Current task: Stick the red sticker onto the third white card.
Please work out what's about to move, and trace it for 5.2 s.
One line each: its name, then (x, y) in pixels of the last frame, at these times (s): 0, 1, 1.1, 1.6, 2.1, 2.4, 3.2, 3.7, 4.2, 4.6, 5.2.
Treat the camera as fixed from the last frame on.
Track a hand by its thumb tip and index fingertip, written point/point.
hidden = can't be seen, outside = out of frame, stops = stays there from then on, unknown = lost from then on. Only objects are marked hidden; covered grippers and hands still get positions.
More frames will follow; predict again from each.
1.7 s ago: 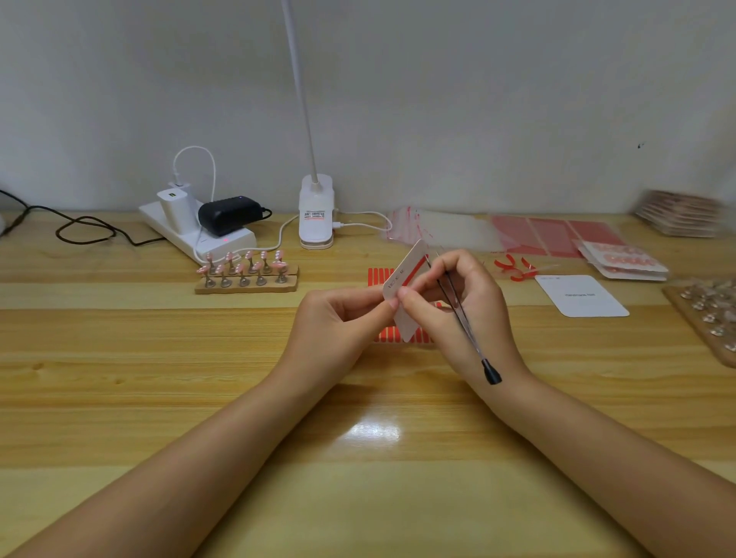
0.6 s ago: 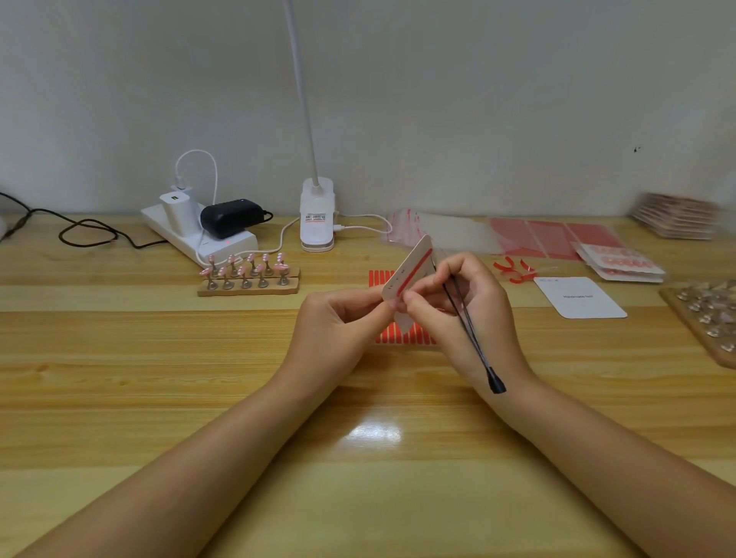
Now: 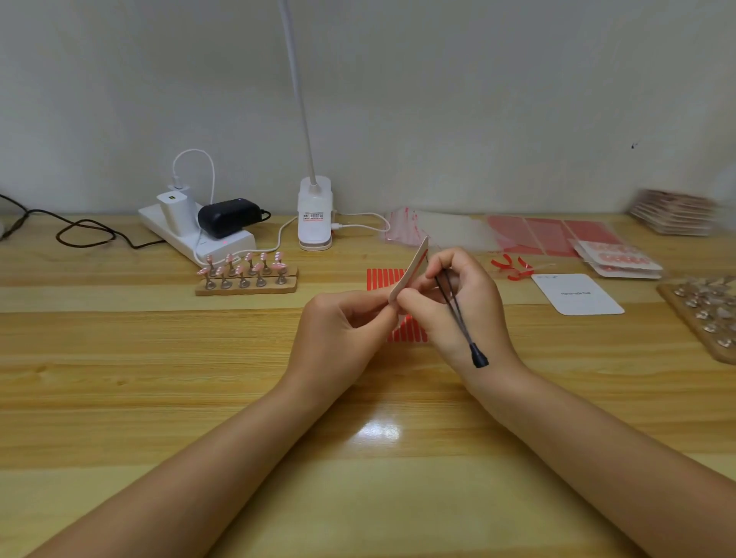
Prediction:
white Handmade Nail card: (409, 274) (414, 308) (415, 310) (412, 303) (398, 330) (392, 331) (392, 338) (394, 345) (394, 344) (390, 344) (387, 337)
black tweezers: (460, 316) (470, 319) (471, 318) (509, 311) (471, 343) (462, 352) (462, 353) (457, 353) (458, 350) stops
red sticker strip: (413, 270) (415, 286) (415, 287) (405, 283) (405, 292) (399, 293) (377, 306) (378, 305) (379, 305) (370, 310) (359, 309)
left hand: (405, 301)/(416, 274) (390, 300)/(399, 299) (390, 301)/(401, 301) (374, 299)/(395, 306) (399, 299)/(399, 292) (394, 301)/(395, 297) (397, 304)/(396, 300) (395, 303)/(388, 308) (399, 303)/(395, 301) (393, 299)/(391, 297) (394, 295)/(397, 292)
right hand: (391, 294)/(419, 278) (407, 282)/(451, 261) (409, 281)/(451, 260) (436, 276)/(460, 269) (405, 303)/(426, 294) (399, 304)/(421, 300) stops

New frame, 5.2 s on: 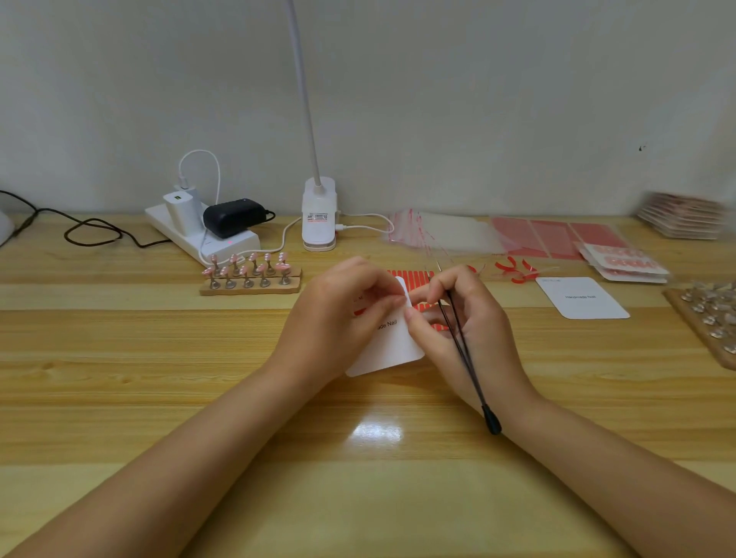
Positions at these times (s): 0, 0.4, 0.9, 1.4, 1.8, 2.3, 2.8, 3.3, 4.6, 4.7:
white Handmade Nail card: (389, 339) (385, 345) (381, 345) (385, 349) (397, 337) (392, 340) (393, 341) (390, 346) (407, 320) (409, 315)
black tweezers: (465, 353) (470, 354) (466, 356) (466, 356) (478, 338) (468, 353) (466, 351) (465, 357) (485, 325) (488, 323)
red sticker strip: (361, 311) hidden hidden hidden (402, 303) (402, 301) (400, 302) hidden (381, 306) (376, 293)
left hand: (397, 298)/(399, 294) (392, 301)/(395, 301) (390, 301)/(392, 300) (388, 297)/(391, 303) (385, 299)/(389, 311) (400, 298)/(402, 301) (397, 297)/(399, 301) (398, 299)/(399, 306) (372, 273)/(379, 286) (353, 263)/(362, 274)
right hand: (398, 309)/(423, 304) (398, 313)/(420, 306) (395, 314)/(417, 309) (397, 313)/(416, 309) (417, 307)/(433, 300) (406, 309)/(423, 306) (405, 309)/(422, 304) (404, 311)/(421, 308) (433, 297)/(447, 290) (438, 296)/(453, 288)

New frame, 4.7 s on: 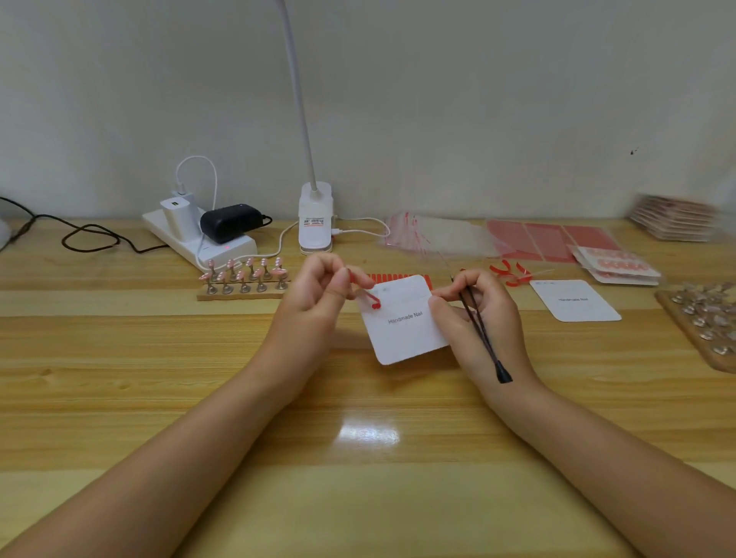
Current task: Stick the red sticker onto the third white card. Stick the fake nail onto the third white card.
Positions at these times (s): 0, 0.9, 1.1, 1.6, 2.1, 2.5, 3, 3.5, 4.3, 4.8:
white Handmade Nail card: (404, 319) (394, 344) stops
black tweezers: (481, 327) (466, 352) (469, 350) (510, 298) (539, 277) (536, 280) (499, 311) (482, 317) (470, 303) (470, 303)
red sticker strip: (370, 298) (397, 322) (395, 322) (453, 273) hidden hidden hidden hidden (492, 298) (492, 298)
wooden nail holder with five metal stands: (244, 293) (244, 293) (244, 293) (244, 293) (244, 293) (244, 293) (244, 293) (244, 293) (245, 292) (268, 302)
pink patterned fake nail: (205, 276) (205, 276) (205, 276) (205, 276) (205, 276) (205, 276) (205, 276) (205, 276) (205, 276) (225, 284)
pink patterned fake nail: (222, 275) (222, 275) (222, 275) (222, 275) (222, 275) (222, 275) (222, 275) (222, 275) (222, 275) (245, 282)
pink patterned fake nail: (240, 274) (240, 274) (240, 274) (240, 274) (240, 274) (240, 274) (240, 274) (240, 274) (240, 274) (265, 280)
pink patterned fake nail: (259, 273) (259, 273) (259, 273) (259, 273) (259, 273) (259, 273) (259, 273) (259, 273) (259, 273) (285, 279)
left hand: (348, 269)/(356, 280) (397, 318)/(395, 295) (398, 317)/(394, 295) (395, 325)/(389, 285) (399, 343)/(395, 303) (399, 342)/(397, 304) (389, 328)/(391, 299) (353, 282)/(366, 255) (202, 302)/(200, 271) (237, 305)/(233, 286)
right hand: (433, 300)/(447, 293) (399, 306)/(420, 306) (392, 308)/(418, 306) (464, 263)/(477, 263) (534, 255)/(530, 254) (528, 258)/(529, 249) (484, 271)/(457, 264) (474, 278)/(439, 263) (286, 292)/(295, 281) (302, 297)/(317, 296)

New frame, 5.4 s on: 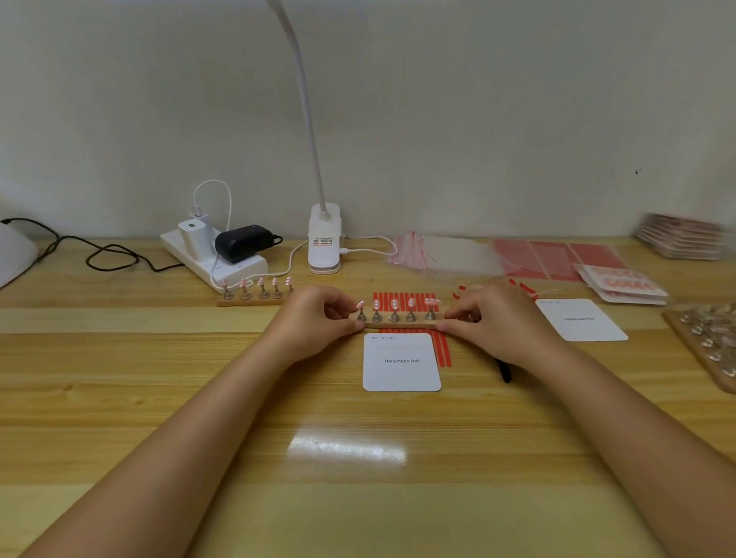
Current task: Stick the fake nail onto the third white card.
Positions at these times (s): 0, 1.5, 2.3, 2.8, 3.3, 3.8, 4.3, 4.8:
wooden nail holder with five metal stands: (398, 322) (383, 323) (400, 320) (408, 322) stops
pink patterned fake nail: (360, 305) (374, 310) (421, 270) (446, 330) (430, 344) (426, 350) stops
left hand: (363, 320)/(360, 302) (372, 317)/(376, 307) (368, 316)/(369, 295) (421, 363)/(419, 325) (430, 379)/(423, 333) (429, 380)/(422, 334) (428, 378)/(419, 333) (402, 311)/(391, 287)
right hand: (429, 319)/(432, 312) (369, 286)/(370, 289) (418, 264)/(422, 265) (443, 333)/(442, 334) (433, 346)/(432, 348) (429, 351)/(430, 357) (428, 351)/(426, 351) (444, 335)/(438, 330)

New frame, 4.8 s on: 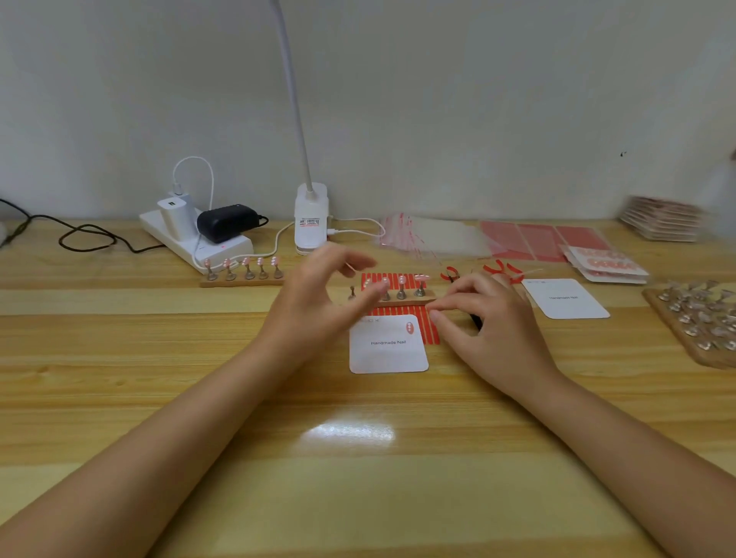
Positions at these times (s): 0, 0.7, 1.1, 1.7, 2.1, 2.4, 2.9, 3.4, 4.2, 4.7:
wooden nail holder with five metal stands: (394, 301) (390, 300) (366, 298) (388, 300) (396, 299) (396, 299) (396, 299) (396, 299) (391, 300) (375, 305)
pink patterned fake nail: (368, 282) (368, 282) (364, 289) (422, 266) (412, 307) (404, 318) (402, 328) (405, 330) (400, 337) (400, 337)
pink patterned fake nail: (385, 280) (385, 280) (385, 280) (385, 280) (385, 280) (385, 280) (385, 280) (385, 280) (385, 280) (374, 292)
left hand: (390, 288)/(379, 264) (380, 295)/(376, 291) (382, 294)/(376, 296) (370, 293)/(373, 280) (400, 341)/(403, 313) (403, 345)/(403, 315) (407, 345)/(401, 319) (391, 290)/(375, 277) (395, 293)/(390, 288) (384, 303)/(379, 302)
right hand: (431, 313)/(426, 308) (383, 290)/(381, 276) (360, 285)/(366, 278) (415, 263)/(413, 264) (410, 314)/(408, 316) (407, 324)/(405, 324) (400, 336)/(404, 335) (397, 325)/(394, 323) (406, 300)/(402, 290) (366, 294)/(366, 275)

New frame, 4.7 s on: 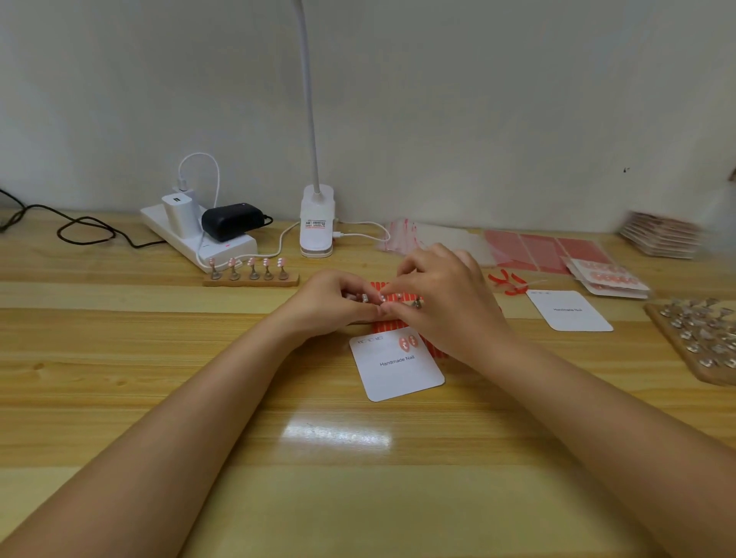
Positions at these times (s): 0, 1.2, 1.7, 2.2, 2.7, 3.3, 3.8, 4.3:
wooden nail holder with five metal stands: (385, 311) (393, 317) (393, 317) (393, 317) (393, 317) (393, 317) (406, 312) (402, 309)
pink patterned fake nail: (383, 298) (424, 281) (406, 323) (397, 339) (396, 346) (403, 348) stops
left hand: (393, 309)/(388, 308) (374, 287)/(377, 264) (401, 372)/(393, 334) (399, 370)/(400, 332) (400, 369)/(398, 331) (404, 365)/(398, 325) (412, 309)/(400, 285) (415, 303)/(408, 301)
right hand: (376, 300)/(375, 280) (420, 278)/(414, 277) (406, 330)/(403, 326) (401, 345)/(401, 345) (399, 351)/(403, 354) (438, 297)/(431, 312) (435, 300)/(429, 309) (406, 299)/(406, 277)

